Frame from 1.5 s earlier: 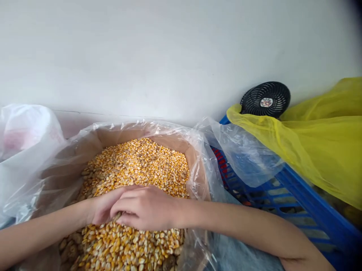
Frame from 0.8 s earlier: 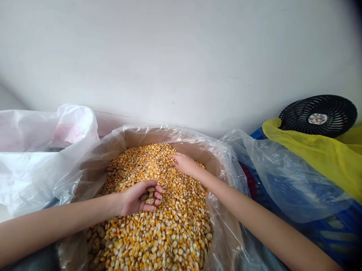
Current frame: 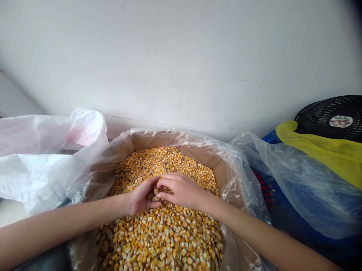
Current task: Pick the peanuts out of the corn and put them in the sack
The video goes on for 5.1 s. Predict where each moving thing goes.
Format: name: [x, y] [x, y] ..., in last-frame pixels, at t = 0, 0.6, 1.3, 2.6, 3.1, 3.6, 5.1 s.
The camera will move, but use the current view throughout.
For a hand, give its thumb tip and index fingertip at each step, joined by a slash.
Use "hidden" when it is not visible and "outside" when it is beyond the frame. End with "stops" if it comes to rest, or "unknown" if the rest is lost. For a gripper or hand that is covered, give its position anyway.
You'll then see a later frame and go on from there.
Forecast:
handful of peanuts: [154, 195] [152, 188] [153, 190] [152, 188] [150, 185] [157, 206] [158, 201]
left hand: [162, 179]/[165, 186] [157, 176]/[161, 181] [159, 175]/[161, 182] [155, 173]/[158, 180] [156, 173]/[160, 178] [164, 190]/[169, 200] [165, 185]/[170, 194]
right hand: [160, 194]/[158, 190] [167, 164]/[163, 162] [158, 181]/[156, 179] [155, 187]/[155, 186] [179, 243]/[184, 243] unknown

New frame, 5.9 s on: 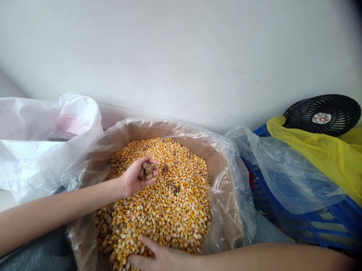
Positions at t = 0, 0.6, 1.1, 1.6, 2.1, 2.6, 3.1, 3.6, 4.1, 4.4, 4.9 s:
handful of peanuts: [147, 171] [147, 172] [147, 171] [149, 172] [143, 165] [141, 162] [141, 164] [143, 168] [147, 177] stops
left hand: [151, 160]/[155, 162] [151, 161]/[155, 164] [151, 161]/[155, 164] [154, 161]/[158, 164] [146, 155]/[151, 157] [143, 153]/[147, 155] [145, 156]/[148, 157] [146, 158]/[152, 161] [156, 169]/[157, 173] [155, 165]/[158, 169] [155, 165]/[158, 170]
right hand: outside [158, 187]/[154, 186] [185, 158]/[183, 155] [158, 162]/[159, 151] [135, 213]/[125, 201] [167, 172]/[160, 166] [161, 182]/[158, 178] [158, 177]/[153, 174] [154, 174]/[149, 166] [171, 166]/[168, 161] [171, 166]/[167, 160]

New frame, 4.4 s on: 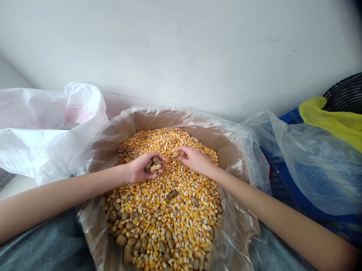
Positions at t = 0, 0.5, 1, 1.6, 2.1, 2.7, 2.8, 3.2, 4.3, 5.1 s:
right hand: [180, 157]/[176, 152] [179, 157]/[175, 151] [175, 152]/[172, 149] [169, 155]/[164, 152] [186, 161]/[185, 161] [160, 166]/[158, 164] [160, 166]/[157, 164] [172, 175]/[172, 174] [158, 179]/[155, 176] [178, 154]/[177, 156]

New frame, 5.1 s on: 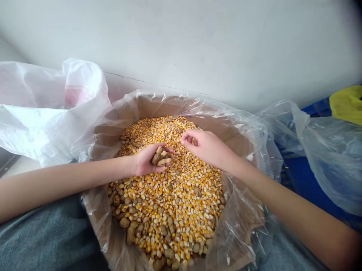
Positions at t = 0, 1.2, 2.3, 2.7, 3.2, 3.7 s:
right hand: [185, 143]/[183, 145] [186, 149]/[186, 150] [197, 199]/[197, 194] [181, 156]/[183, 158] [170, 158]/[177, 161] [174, 145]/[176, 153]

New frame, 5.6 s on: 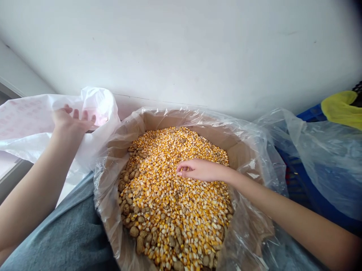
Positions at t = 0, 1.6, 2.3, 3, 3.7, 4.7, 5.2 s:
left hand: [73, 108]/[70, 100] [173, 131]/[177, 131] [176, 150]/[178, 154] [177, 155]/[178, 160] [175, 150]/[176, 154] [174, 144]/[178, 139] [171, 148]/[173, 145]
right hand: [180, 174]/[178, 175] [183, 132]/[179, 134] [185, 160]/[181, 159] [181, 163]/[180, 169] [188, 155]/[183, 157] [193, 150]/[190, 152] [191, 150]/[188, 153]

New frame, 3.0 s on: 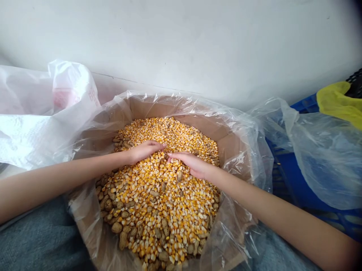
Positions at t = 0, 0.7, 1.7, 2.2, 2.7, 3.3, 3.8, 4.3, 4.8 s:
small handful of peanuts: hidden hidden hidden hidden [158, 138] [161, 145] [165, 150] stops
left hand: [166, 146]/[166, 152] [163, 141]/[165, 145] [163, 134]/[168, 129] [160, 138]/[162, 136] [161, 133]/[164, 133] [164, 139]/[168, 142] [167, 144]/[172, 149] stops
right hand: [169, 155]/[168, 161] [177, 146]/[172, 149] [183, 140]/[180, 143] [181, 141]/[177, 144] [176, 156]/[169, 154] [178, 149]/[178, 146] [178, 151]/[177, 151] [188, 162]/[187, 162] [176, 154]/[174, 150]

